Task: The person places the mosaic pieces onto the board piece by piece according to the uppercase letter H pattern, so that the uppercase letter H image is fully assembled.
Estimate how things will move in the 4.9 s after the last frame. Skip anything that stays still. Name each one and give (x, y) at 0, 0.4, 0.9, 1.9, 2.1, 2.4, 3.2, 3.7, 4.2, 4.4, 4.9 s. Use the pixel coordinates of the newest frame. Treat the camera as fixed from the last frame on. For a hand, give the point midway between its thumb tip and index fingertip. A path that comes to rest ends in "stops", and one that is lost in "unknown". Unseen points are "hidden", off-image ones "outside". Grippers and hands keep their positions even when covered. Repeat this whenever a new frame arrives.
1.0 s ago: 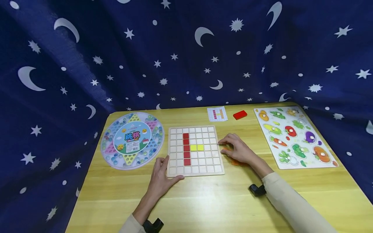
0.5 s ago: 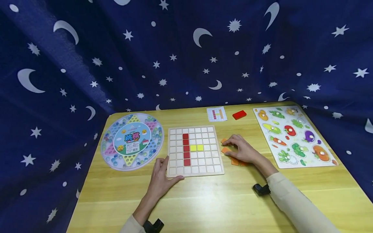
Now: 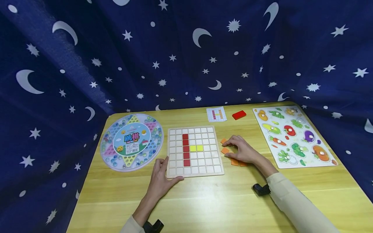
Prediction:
orange square mosaic tile: (224, 151) (225, 151) (224, 150) (224, 150) (224, 150) (223, 148) (209, 135) (205, 135) stops
right hand: (229, 153) (229, 153) (229, 153) (229, 153) (229, 152) (227, 150) (213, 136) (209, 136) stops

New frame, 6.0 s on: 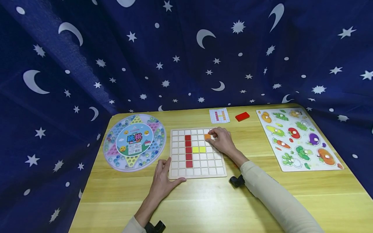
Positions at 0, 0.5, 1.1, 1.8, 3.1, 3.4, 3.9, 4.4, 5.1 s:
right hand: (212, 138) (212, 138) (211, 138) (218, 138) (232, 144) stops

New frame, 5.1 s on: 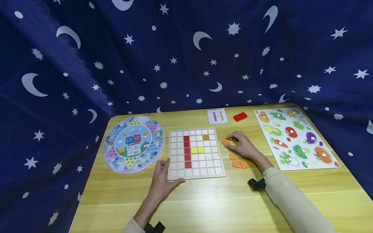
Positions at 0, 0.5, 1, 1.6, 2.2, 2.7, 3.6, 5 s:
orange square mosaic tile: (225, 142) (222, 141) (213, 142) (208, 141) stops
right hand: (231, 144) (227, 143) (217, 145) (213, 144) (212, 144) (212, 145) (212, 145) (222, 146)

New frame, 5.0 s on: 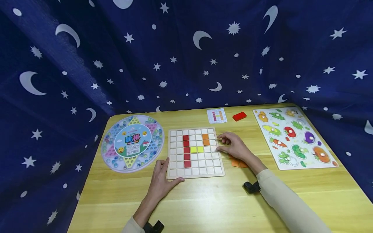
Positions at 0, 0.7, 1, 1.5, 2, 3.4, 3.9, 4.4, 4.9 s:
orange square mosaic tile: hidden (232, 155) (232, 155) (232, 154) (230, 146) (228, 140) stops
orange square mosaic tile: (235, 163) (235, 163) (235, 162) (233, 160) (230, 152) (229, 147) stops
right hand: (222, 145) (235, 157) (236, 162) (236, 160) (234, 151) stops

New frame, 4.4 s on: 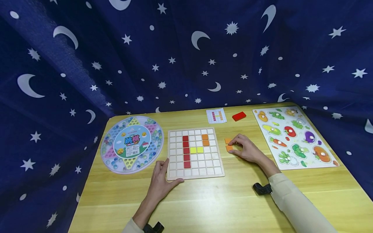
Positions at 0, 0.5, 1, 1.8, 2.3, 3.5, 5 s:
orange square mosaic tile: (229, 148) (229, 148) (229, 148) (219, 146) (209, 148) stops
right hand: (234, 150) (234, 150) (234, 149) (223, 148) (213, 150) stops

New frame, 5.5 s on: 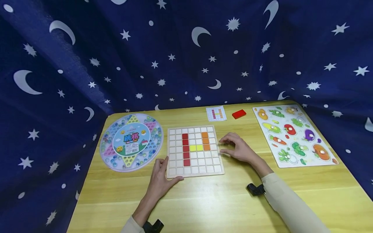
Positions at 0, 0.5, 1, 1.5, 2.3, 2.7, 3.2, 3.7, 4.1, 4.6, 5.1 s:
orange square mosaic tile: hidden (240, 152) (240, 151) (237, 147) (236, 145) (236, 145) (236, 145) (229, 144) (215, 148) (208, 153) (207, 153)
right hand: (225, 149) (239, 153) (244, 152) (242, 148) (241, 146) (241, 146) (240, 146) (234, 147) (220, 151) (213, 156) (213, 157)

